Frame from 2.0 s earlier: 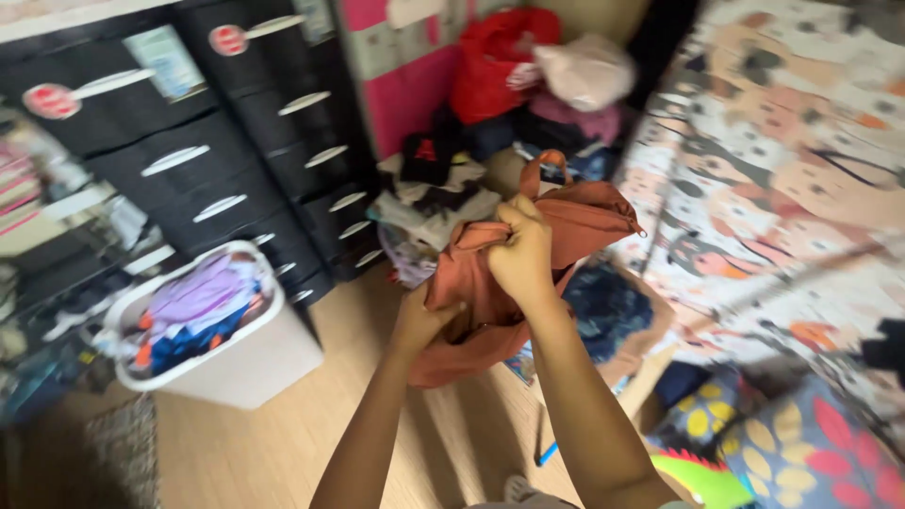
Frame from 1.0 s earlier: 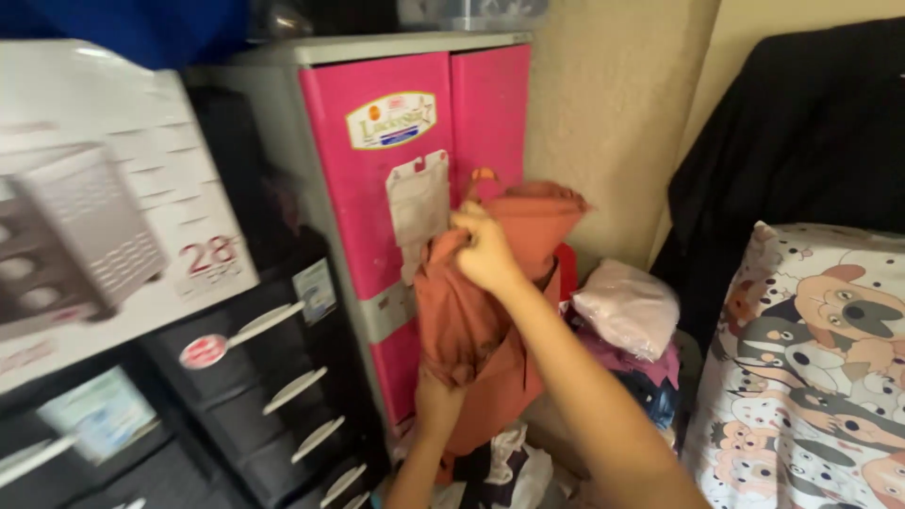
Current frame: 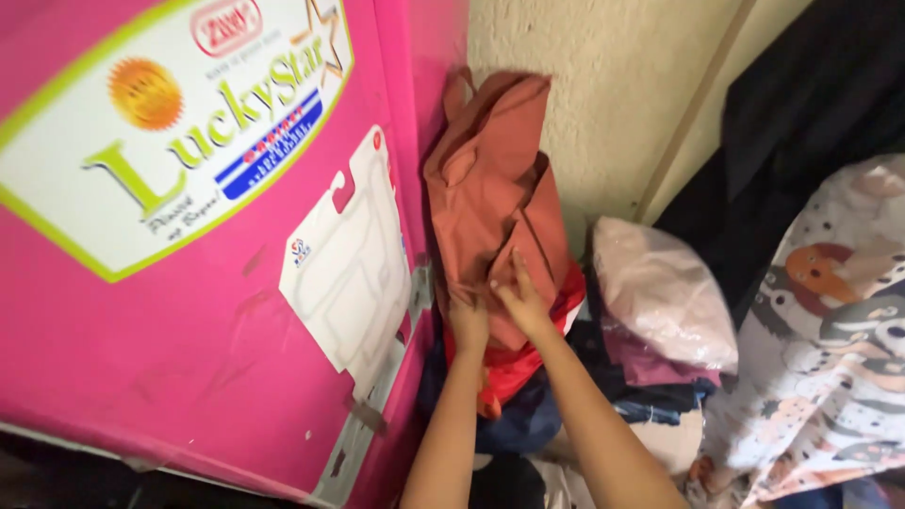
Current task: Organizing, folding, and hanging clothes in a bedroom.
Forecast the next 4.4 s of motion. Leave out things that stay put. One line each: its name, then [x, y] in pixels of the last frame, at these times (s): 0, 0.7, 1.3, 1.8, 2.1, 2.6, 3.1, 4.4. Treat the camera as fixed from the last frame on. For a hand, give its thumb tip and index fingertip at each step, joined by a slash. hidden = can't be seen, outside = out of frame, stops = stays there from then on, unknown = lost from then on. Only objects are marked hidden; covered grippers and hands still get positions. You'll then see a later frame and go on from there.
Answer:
rust-orange backpack: [495, 212] [719, 311] stops
left hand: [478, 292]/[448, 283] [519, 376]/[495, 330] outside outside outside outside outside outside
right hand: [494, 286]/[513, 253] [521, 362]/[555, 307] outside outside outside outside outside outside

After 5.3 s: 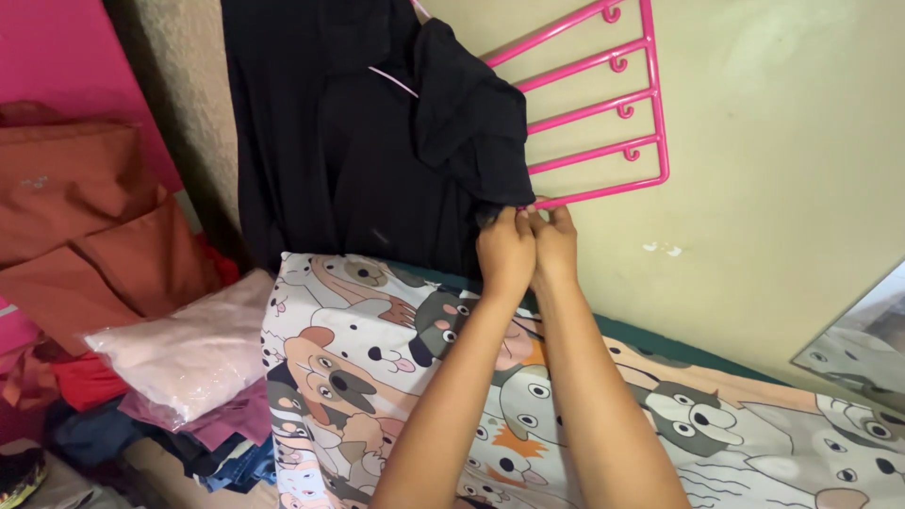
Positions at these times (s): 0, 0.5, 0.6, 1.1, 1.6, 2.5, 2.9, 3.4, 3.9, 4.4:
pink multi-bar hanger: [573, 92] [559, 75] [561, 79] [575, 69] [559, 90] [590, 161] [586, 172] [536, 171] [554, 149] [605, 207]
light pink garment: hidden hidden hidden hidden hidden hidden hidden [441, 206] [446, 198] [477, 242]
black shirt on a thin hanger: [371, 134] [371, 134] [371, 134] [371, 134] [371, 134] [379, 179] [382, 187] [341, 160] stops
left hand: [523, 210]/[522, 207] [516, 203]/[516, 189] [515, 202]/[512, 193] [522, 198]/[533, 168] [517, 127]/[528, 110] [508, 139]/[504, 58] [488, 159]/[462, 88] [414, 117]/[413, 119] [422, 124]/[419, 127] [459, 142]/[448, 101]
right hand: [529, 206]/[533, 198] [524, 194]/[534, 185] [523, 199]/[534, 186] [540, 184]/[554, 174] [526, 159]/[527, 154] [502, 72]/[502, 52] [515, 73]/[510, 58] [458, 118]/[460, 89] [443, 120]/[438, 110] [475, 163]/[492, 159]

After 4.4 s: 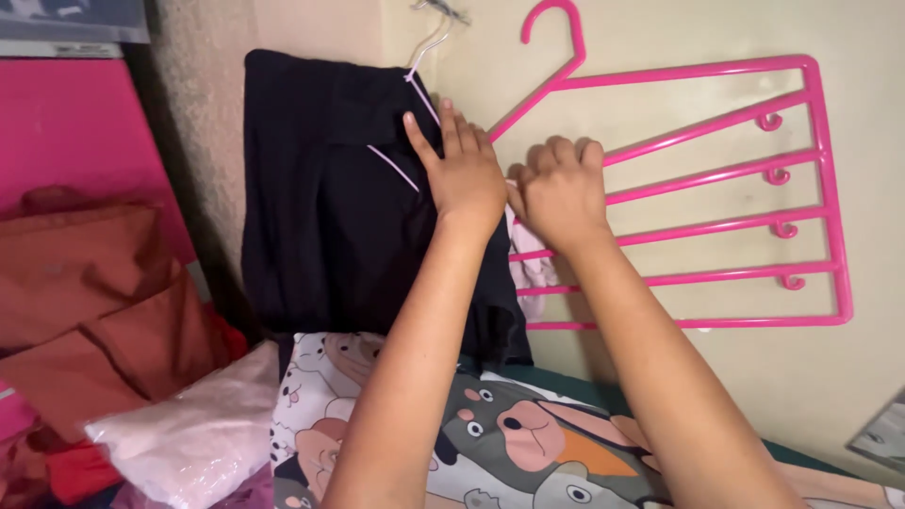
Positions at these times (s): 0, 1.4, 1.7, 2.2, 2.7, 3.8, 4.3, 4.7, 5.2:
pink multi-bar hanger: [665, 195] [813, 276] [288, 312] outside hidden outside outside outside outside
light pink garment: [529, 262] outside outside outside hidden outside outside outside outside
black shirt on a thin hanger: [371, 212] outside outside outside outside hidden hidden hidden hidden
left hand: [490, 165]/[470, 128] [404, 452]/[343, 415] [285, 496]/[244, 479] outside unknown
right hand: [510, 181]/[526, 174] outside outside outside unknown

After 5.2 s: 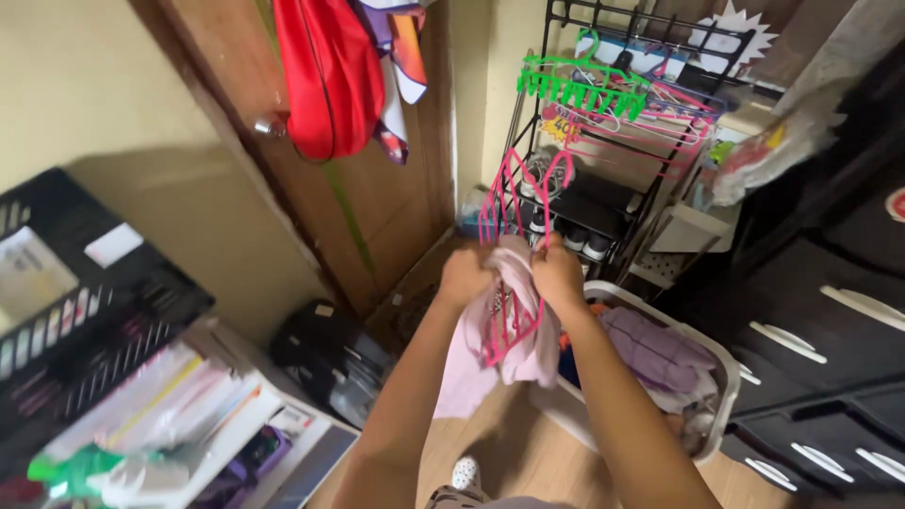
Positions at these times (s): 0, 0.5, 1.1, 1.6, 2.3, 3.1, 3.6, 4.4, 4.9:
pink multi-bar hanger: [516, 240] [534, 271] [474, 268] [476, 295] [485, 270] [546, 238] [565, 239] [526, 234] [560, 179]
light pink garment: [495, 325] [491, 295] [464, 320] [452, 277] [431, 289] [436, 336] [425, 331] [454, 296] [495, 282]
left hand: [499, 276]/[510, 248] [462, 249]/[478, 234] [480, 268]/[489, 256] [443, 254]/[446, 242] [434, 248]/[434, 248] [438, 278]/[438, 285] [437, 279]/[427, 282] [476, 254]/[470, 253] [522, 237]/[522, 246]
right hand: [538, 249]/[542, 244] [541, 231]/[534, 240] [499, 219]/[500, 200] [485, 257]/[484, 245] [511, 230]/[520, 241] [601, 157]/[592, 179] [611, 173]/[608, 192] [548, 189]/[547, 207] [535, 241]/[537, 239]

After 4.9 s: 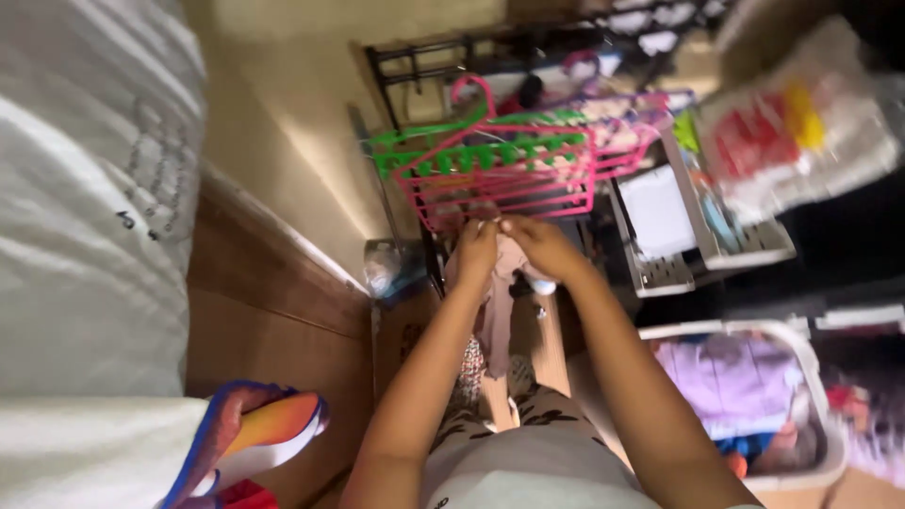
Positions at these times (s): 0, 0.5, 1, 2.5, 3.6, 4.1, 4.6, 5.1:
light pink garment: [495, 290] [671, 311] outside outside outside outside outside outside
left hand: [489, 225]/[493, 230] [605, 313]/[621, 248] [807, 440]/[810, 427] outside outside outside outside outside
right hand: [510, 228]/[507, 219] [722, 295]/[784, 274] outside outside outside outside outside outside

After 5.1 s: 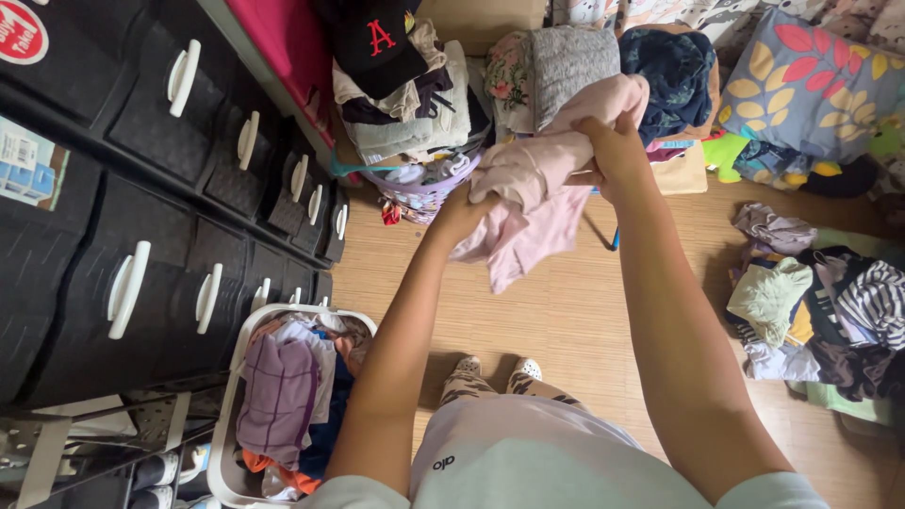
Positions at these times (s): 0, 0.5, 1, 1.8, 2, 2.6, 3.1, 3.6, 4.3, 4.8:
light pink garment: [544, 177] [490, 111] [426, 186] [321, 397] [363, 432] [385, 419] [350, 432] [350, 432] [350, 432] hidden
left hand: [500, 200]/[500, 181] [430, 136]/[432, 121] [322, 198]/[325, 178] [266, 383]/[258, 368] [385, 424]/[368, 424] [424, 425]/[388, 390] [442, 380]/[405, 360] [592, 338]/[586, 292] [601, 135]/[596, 83] [562, 48]/[555, 3]
right hand: [582, 124]/[601, 110] [464, 158]/[483, 117] [432, 195]/[418, 163] [381, 413]/[361, 415] [416, 422]/[377, 417] [438, 393]/[390, 372] [446, 378]/[413, 345] [628, 350]/[638, 299] [619, 136]/[627, 74] [581, 39]/outside

